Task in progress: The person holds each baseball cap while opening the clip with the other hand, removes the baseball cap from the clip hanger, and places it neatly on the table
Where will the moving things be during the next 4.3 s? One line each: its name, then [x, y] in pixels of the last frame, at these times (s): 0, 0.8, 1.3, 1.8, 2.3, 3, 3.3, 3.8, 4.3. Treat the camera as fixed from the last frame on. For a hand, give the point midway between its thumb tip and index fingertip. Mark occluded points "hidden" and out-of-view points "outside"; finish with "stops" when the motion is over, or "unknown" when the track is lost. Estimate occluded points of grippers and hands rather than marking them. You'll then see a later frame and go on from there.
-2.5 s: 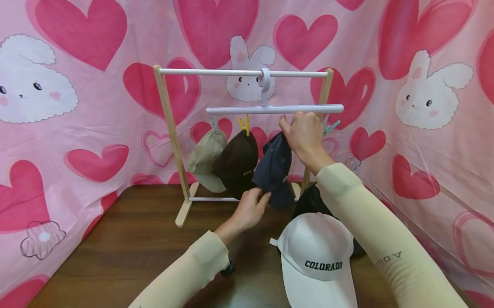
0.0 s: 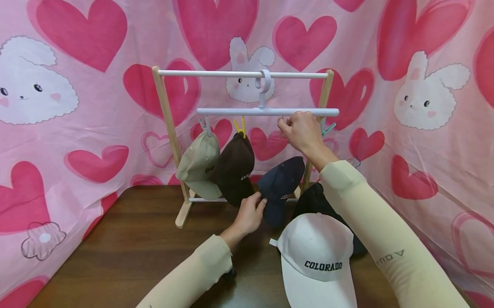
left hand: [266, 204] [260, 197] [259, 191] [264, 201] [251, 210] [225, 199] [229, 193] [226, 194] [225, 198]

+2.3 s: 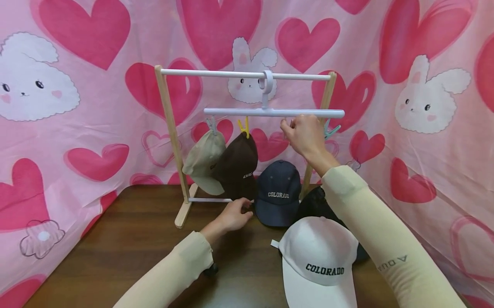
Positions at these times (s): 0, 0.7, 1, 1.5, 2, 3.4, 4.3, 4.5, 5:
dark brown baseball cap: [235, 166] [235, 166] [234, 166] [235, 166] [235, 171] [240, 172] [239, 174] [239, 175] [240, 178]
left hand: [251, 210] [226, 199] [230, 193] [227, 194] [226, 198] [233, 198] stops
right hand: [286, 128] [284, 129] [283, 130] [281, 130] [286, 126] [264, 127] [249, 131] stops

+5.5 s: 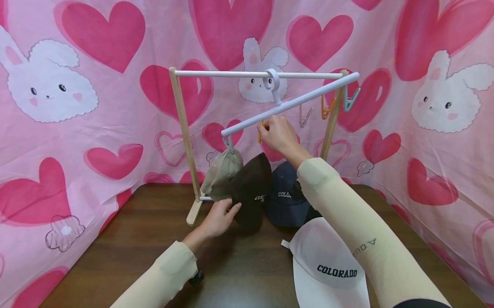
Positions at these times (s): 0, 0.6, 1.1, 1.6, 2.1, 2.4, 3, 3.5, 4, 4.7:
dark brown baseball cap: [249, 190] [252, 199] [254, 216] [254, 227] [250, 234] stops
beige baseball cap: [222, 173] [222, 173] [222, 173] [222, 173] [222, 173] [222, 173] [229, 179] [221, 164] [216, 164] [211, 165]
white hanger with colored clips: [286, 106] [289, 105] [289, 104] [288, 105] [288, 104] [288, 104] [293, 106] [295, 112] [299, 112] [303, 112]
left hand: [237, 210] [240, 215] [234, 228] [232, 244] [221, 228] [222, 208] [223, 197] [214, 188] stops
right hand: [260, 131] [264, 132] [262, 133] [261, 133] [261, 133] [262, 133] [263, 134] [264, 131] [238, 134] [239, 130]

